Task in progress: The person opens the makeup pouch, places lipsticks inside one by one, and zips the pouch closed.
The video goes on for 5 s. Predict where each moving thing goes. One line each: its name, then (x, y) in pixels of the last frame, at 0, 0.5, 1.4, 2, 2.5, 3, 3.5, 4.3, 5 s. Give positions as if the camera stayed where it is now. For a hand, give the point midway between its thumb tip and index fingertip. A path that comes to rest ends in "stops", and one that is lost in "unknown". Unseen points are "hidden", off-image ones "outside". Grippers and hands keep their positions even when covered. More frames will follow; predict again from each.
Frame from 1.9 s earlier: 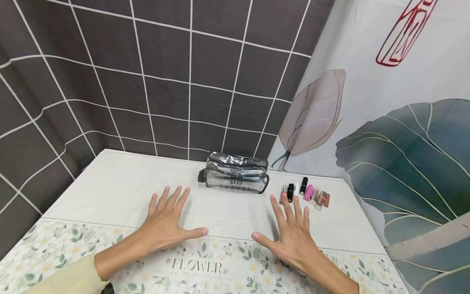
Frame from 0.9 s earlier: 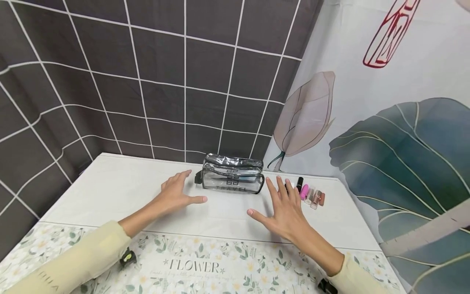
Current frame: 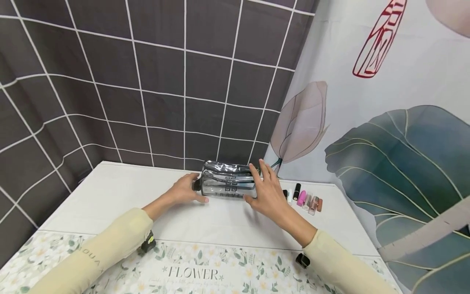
clear makeup pouch with black trim: (229, 180) (229, 179) (226, 176) (225, 171) (226, 170) (229, 171) stops
left hand: (205, 186) (208, 187) (208, 180) (206, 165) (210, 160) (215, 159) (212, 159) (215, 164) (211, 156)
right hand: (250, 180) (247, 175) (245, 173) (245, 172) (245, 172) (245, 154) (228, 148) (218, 152) (223, 152)

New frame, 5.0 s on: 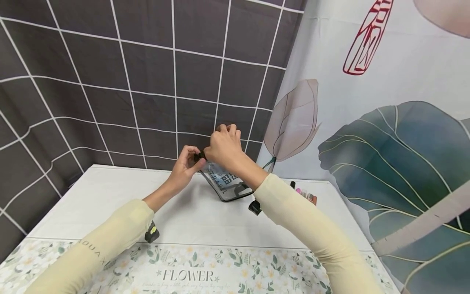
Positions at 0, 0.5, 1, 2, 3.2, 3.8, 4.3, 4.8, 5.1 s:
left hand: (204, 157) (205, 153) (205, 154) (200, 157) (193, 161) (194, 170) (199, 177) (203, 180) (205, 183)
right hand: (215, 152) (216, 149) (217, 149) (226, 146) (239, 164) (257, 171) (266, 177) (265, 183) (265, 188)

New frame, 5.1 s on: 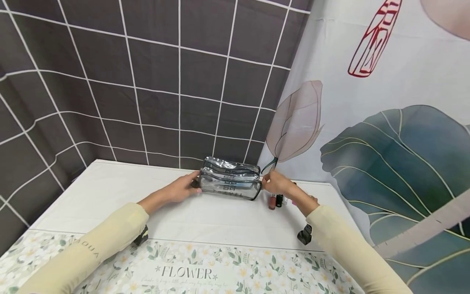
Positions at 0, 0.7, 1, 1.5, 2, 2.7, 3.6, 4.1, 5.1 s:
left hand: (206, 181) (205, 183) (204, 178) (208, 161) (211, 166) (212, 168) stops
right hand: (266, 188) (264, 191) (263, 191) (264, 192) (266, 193) (276, 189) (292, 192) (303, 196) (324, 204)

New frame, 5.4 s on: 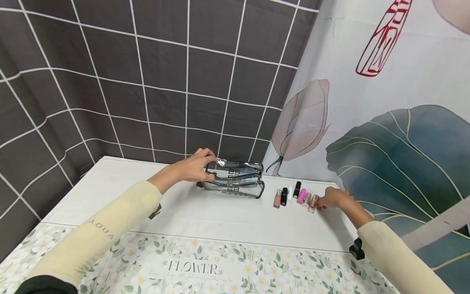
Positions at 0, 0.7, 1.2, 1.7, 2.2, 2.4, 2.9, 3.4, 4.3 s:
reddish-brown lipstick tube: (319, 204) (319, 205) (319, 204) (319, 203) (318, 186) (314, 180) (301, 172) (291, 170) (275, 161)
right hand: (328, 206) (326, 206) (326, 206) (327, 204) (324, 192) (320, 188) (309, 180) (299, 176) (284, 166)

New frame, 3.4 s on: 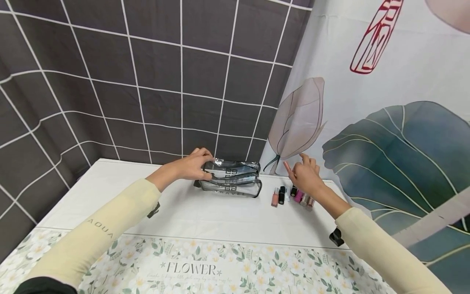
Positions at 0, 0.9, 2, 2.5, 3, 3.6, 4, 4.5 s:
reddish-brown lipstick tube: (288, 168) (272, 160) (249, 160) (244, 164) (242, 165) (251, 190) stops
right hand: (296, 175) (281, 165) (258, 165) (255, 168) (253, 169) (253, 170) (259, 168) (275, 168)

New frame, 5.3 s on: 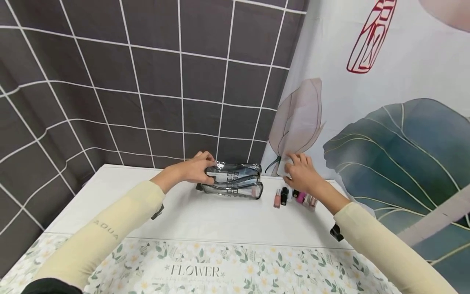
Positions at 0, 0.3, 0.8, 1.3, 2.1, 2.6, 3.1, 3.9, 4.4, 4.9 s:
nude lip gloss in clear tube: (313, 203) (313, 203) (313, 203) (313, 203) (312, 203) (312, 201) (313, 200) (314, 196) (316, 188) (310, 180)
right hand: (289, 177) (293, 182) (301, 191) (314, 204) (316, 207) (321, 205) (322, 203) (325, 202) (327, 195) (324, 191)

